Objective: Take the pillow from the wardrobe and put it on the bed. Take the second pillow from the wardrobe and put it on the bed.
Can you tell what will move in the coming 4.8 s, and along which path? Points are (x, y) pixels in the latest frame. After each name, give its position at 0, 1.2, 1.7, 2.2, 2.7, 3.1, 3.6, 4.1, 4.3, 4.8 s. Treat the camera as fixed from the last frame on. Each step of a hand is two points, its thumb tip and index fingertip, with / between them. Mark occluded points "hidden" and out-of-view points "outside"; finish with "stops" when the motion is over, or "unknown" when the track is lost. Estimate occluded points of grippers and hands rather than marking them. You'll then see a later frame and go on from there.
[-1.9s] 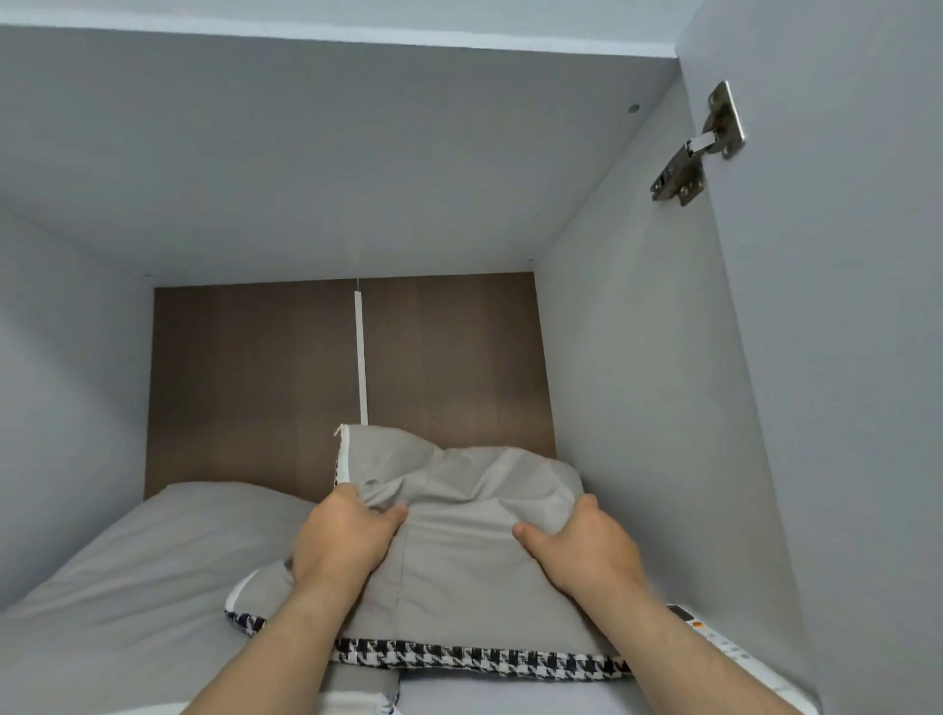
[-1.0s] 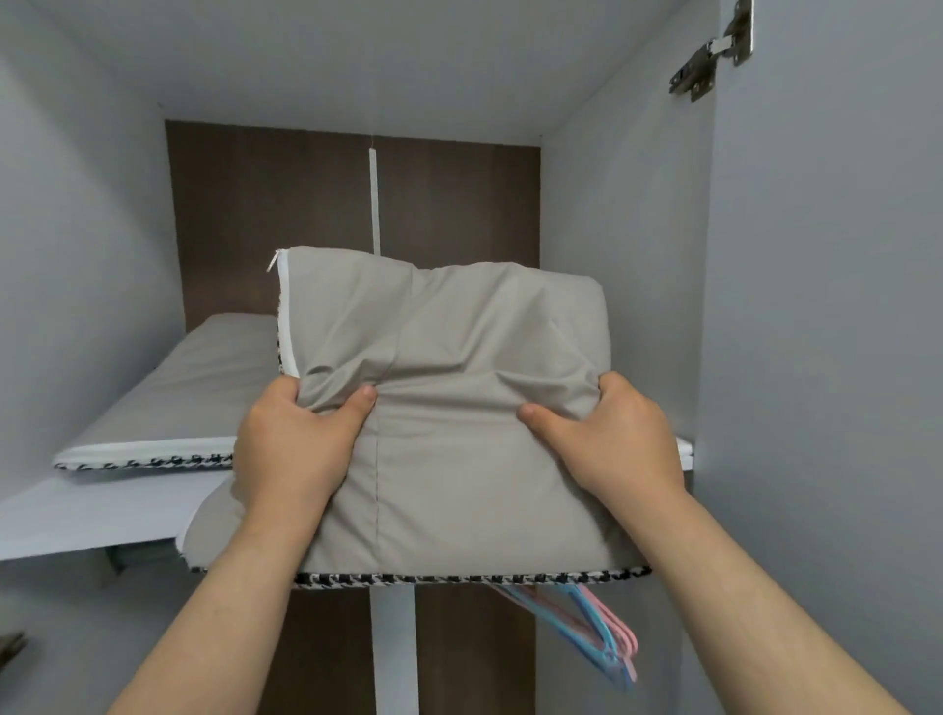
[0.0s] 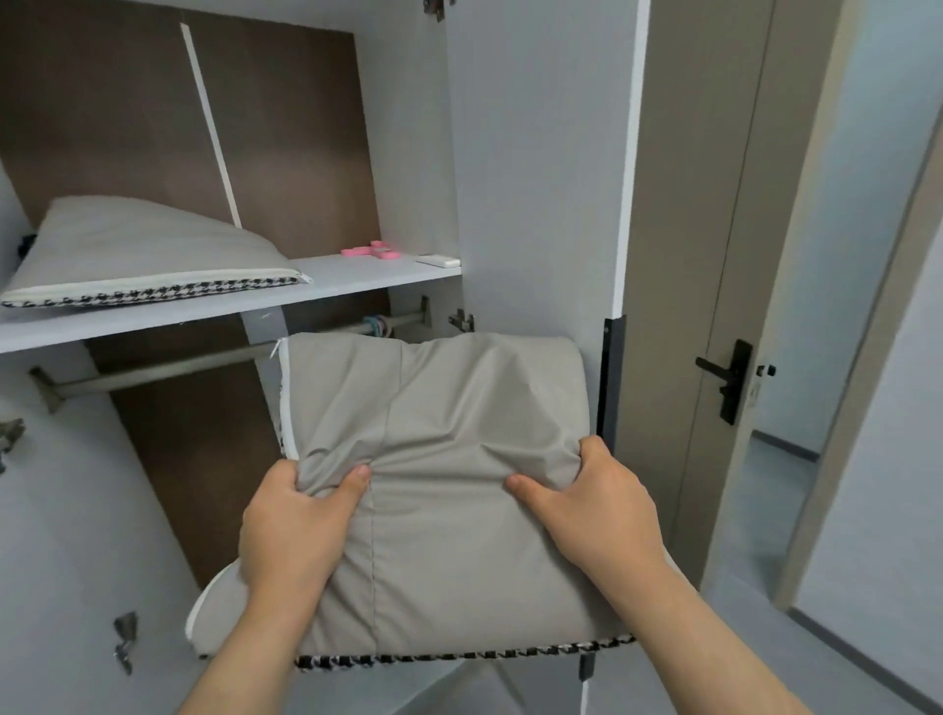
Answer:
left hand: (365, 458)/(326, 489) outside unknown

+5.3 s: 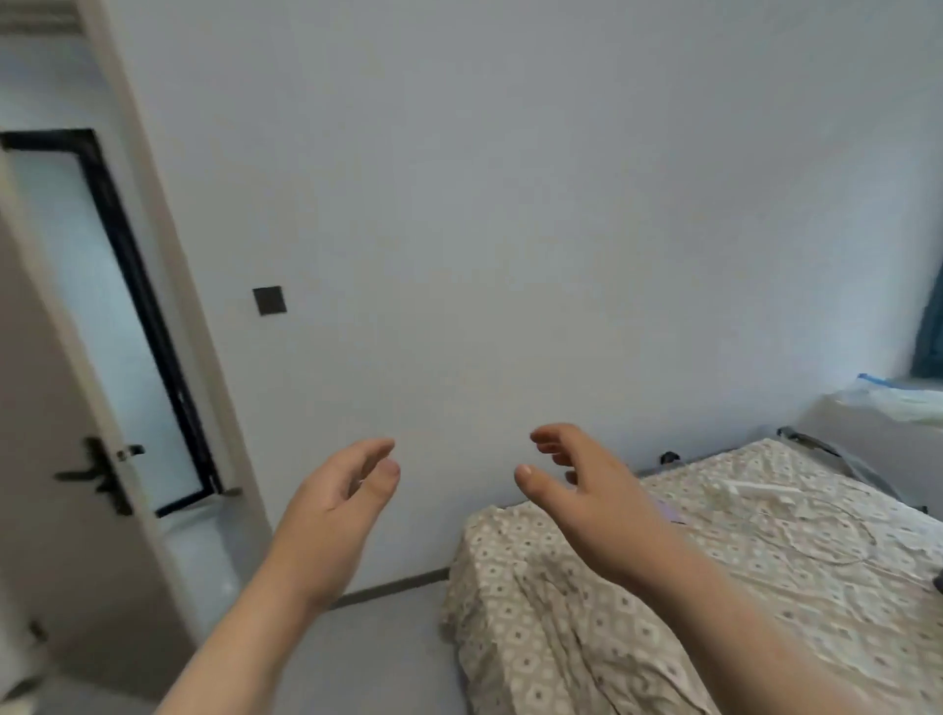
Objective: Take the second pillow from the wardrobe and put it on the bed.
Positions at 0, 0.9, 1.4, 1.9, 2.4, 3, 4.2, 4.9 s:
right hand: (512, 460)/(524, 427) outside unknown

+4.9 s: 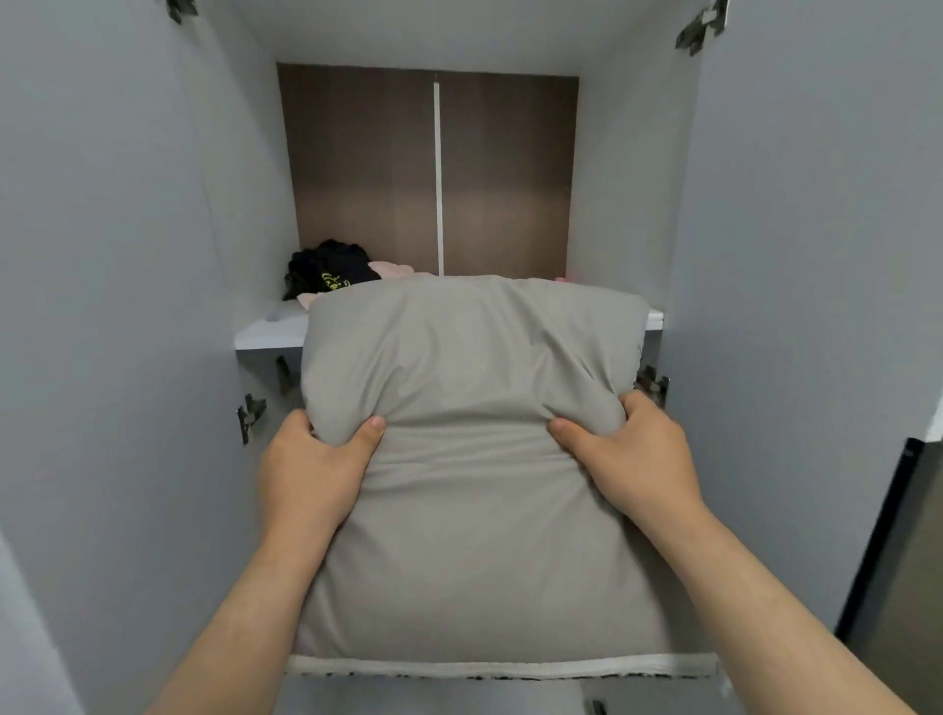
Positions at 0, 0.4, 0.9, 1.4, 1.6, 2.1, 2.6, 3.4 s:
gray pillow with houndstooth trim: (474, 472) (532, 663) outside hidden hidden hidden hidden hidden
left hand: (378, 413)/(341, 423) (433, 578)/(384, 581) outside unknown
right hand: (552, 416)/(593, 412) (648, 644)/(723, 673) unknown

